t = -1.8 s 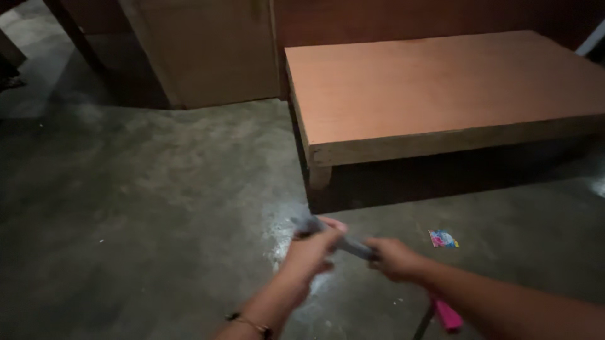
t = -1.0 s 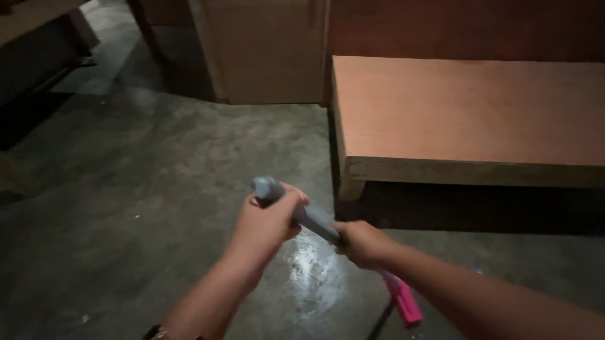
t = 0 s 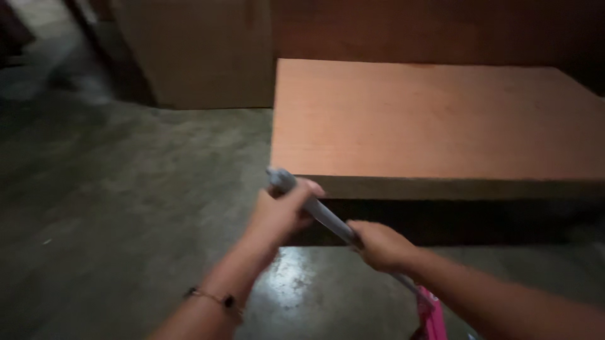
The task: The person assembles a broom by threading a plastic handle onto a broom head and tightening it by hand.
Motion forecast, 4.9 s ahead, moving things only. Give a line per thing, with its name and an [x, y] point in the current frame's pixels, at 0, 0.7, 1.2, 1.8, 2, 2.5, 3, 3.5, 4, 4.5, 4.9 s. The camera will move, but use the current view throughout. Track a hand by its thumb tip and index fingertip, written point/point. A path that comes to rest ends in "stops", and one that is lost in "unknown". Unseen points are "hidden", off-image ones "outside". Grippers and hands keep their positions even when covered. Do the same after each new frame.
pink broom with gray handle: [348, 235] [252, 215] [281, 175] [315, 186] [341, 188] [402, 200] [356, 165] [234, 145] [272, 179] [299, 163] [212, 133]
left hand: [311, 187]/[314, 193] [201, 194]/[209, 198] [245, 128]/[249, 135] [291, 158]/[297, 165] [324, 162]/[328, 168] [392, 180]/[392, 186] [346, 82]/[349, 103] [151, 51]/[169, 82] [220, 129]/[227, 141] [280, 118]/[287, 130] [176, 48]/[187, 70]
right hand: [351, 248]/[348, 242] [267, 228]/[265, 224] [303, 197]/[296, 192] [323, 207]/[319, 197] [342, 208]/[345, 199] [401, 219]/[400, 207] [364, 191]/[362, 178] [253, 172]/[250, 165] [285, 203]/[284, 195] [303, 187]/[302, 180] [215, 162]/[219, 158]

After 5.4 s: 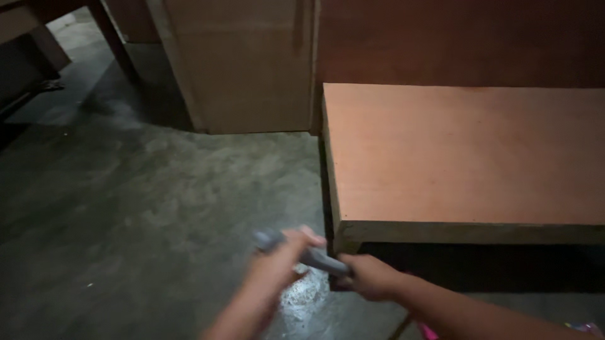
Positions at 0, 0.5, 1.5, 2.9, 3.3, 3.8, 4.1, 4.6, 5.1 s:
pink broom with gray handle: [336, 267] [319, 249] outside outside outside outside hidden outside hidden
left hand: [304, 233]/[311, 243] [277, 171]/[286, 194] outside outside outside outside unknown
right hand: [339, 285]/[340, 273] [333, 276]/[328, 266] outside outside outside unknown

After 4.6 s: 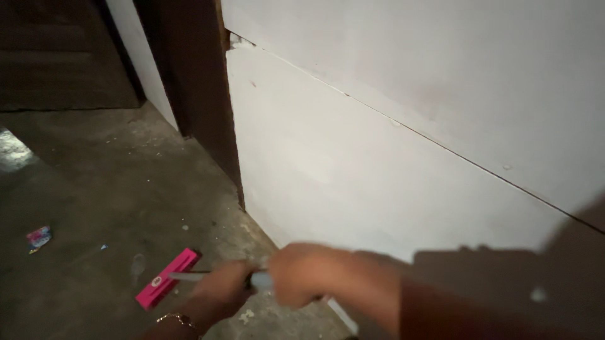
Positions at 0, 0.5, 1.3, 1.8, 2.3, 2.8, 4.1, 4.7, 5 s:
pink broom with gray handle: [200, 277] [256, 281] [309, 291] [278, 264] [378, 249] [263, 246] [352, 148] [267, 141] [205, 143]
left hand: [255, 289]/[257, 279] [334, 284]/[324, 275] [385, 286]/[382, 274] [339, 268]/[341, 266] [368, 262]/[370, 261] [306, 256]/[316, 254] [342, 163]/[360, 158] [268, 160]/[274, 161] [235, 162]/[239, 162]
right hand: [299, 293]/[303, 300] [376, 288]/[364, 287] [449, 296]/[443, 290] [394, 273]/[380, 262] [426, 260]/[412, 249] [354, 260]/[344, 259] [376, 128]/[378, 137] [283, 128]/[286, 134] [253, 141]/[253, 147]

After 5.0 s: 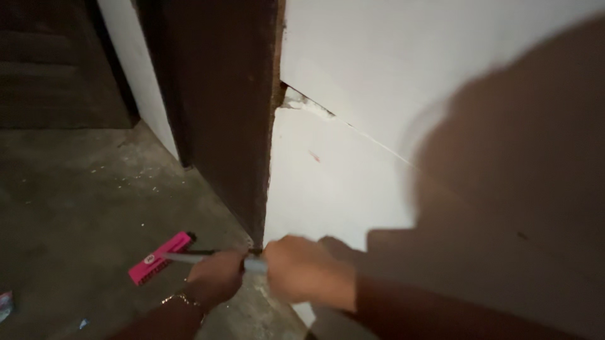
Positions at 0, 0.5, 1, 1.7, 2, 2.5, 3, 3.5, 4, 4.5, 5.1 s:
pink broom with gray handle: [197, 258] [236, 280] [176, 272] outside outside outside outside outside outside hidden hidden
left hand: [240, 268]/[245, 263] [305, 274]/[318, 249] [228, 279]/[240, 266] [220, 337]/[238, 318] outside outside outside outside outside outside outside
right hand: [281, 276]/[279, 278] [351, 244]/[354, 243] [265, 284]/[258, 278] outside outside outside outside outside outside unknown

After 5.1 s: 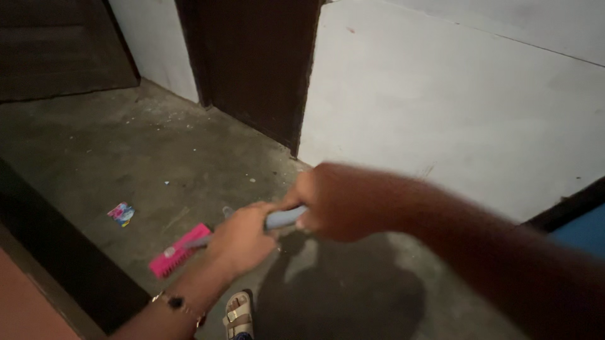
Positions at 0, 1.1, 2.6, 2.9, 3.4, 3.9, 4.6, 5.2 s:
pink broom with gray handle: [204, 242] [161, 256] [136, 134] [213, 146] [122, 164] [207, 156] [243, 155] [251, 160]
left hand: [275, 230]/[277, 216] [216, 274]/[225, 258] [152, 151]/[156, 146] [210, 163]/[220, 155] [174, 184]/[183, 181] [269, 160]/[273, 151] [285, 158]/[290, 148] [292, 171]/[299, 161]
right hand: [306, 223]/[294, 227] [229, 291]/[223, 283] [118, 119]/[142, 124] [225, 130]/[238, 140] [190, 165]/[195, 170] [300, 126]/[303, 134] [310, 132]/[319, 139] [332, 146]/[335, 151]

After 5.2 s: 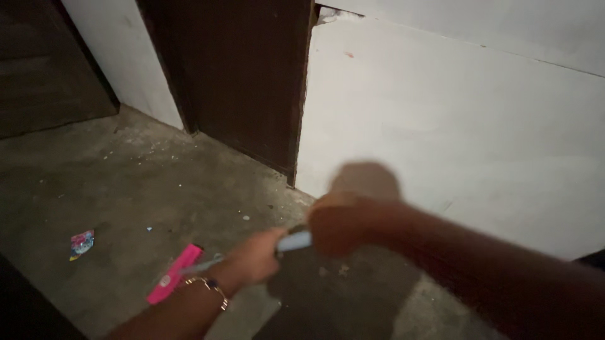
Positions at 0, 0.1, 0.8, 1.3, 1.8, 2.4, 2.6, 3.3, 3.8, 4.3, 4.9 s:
pink broom with gray handle: [216, 262] [196, 262] [357, 212] [229, 231] [370, 188] [248, 196] [223, 177] [325, 118] [228, 129] [285, 116] [265, 109]
left hand: [279, 258]/[288, 240] [260, 254]/[270, 244] [346, 234]/[350, 224] [291, 237]/[285, 229] [351, 210]/[360, 189] [294, 199]/[304, 187] [264, 183]/[275, 173] [314, 138]/[319, 135] [265, 137]/[270, 130] [333, 102]/[335, 98] [291, 119]/[297, 114]
right hand: [333, 242]/[338, 246] [311, 254]/[317, 252] [383, 205]/[403, 208] [312, 240]/[313, 235] [413, 175]/[407, 178] [329, 186]/[330, 191] [301, 174]/[303, 172] [341, 105]/[337, 114] [288, 114]/[274, 118] [366, 63]/[354, 73] [318, 96]/[313, 101]

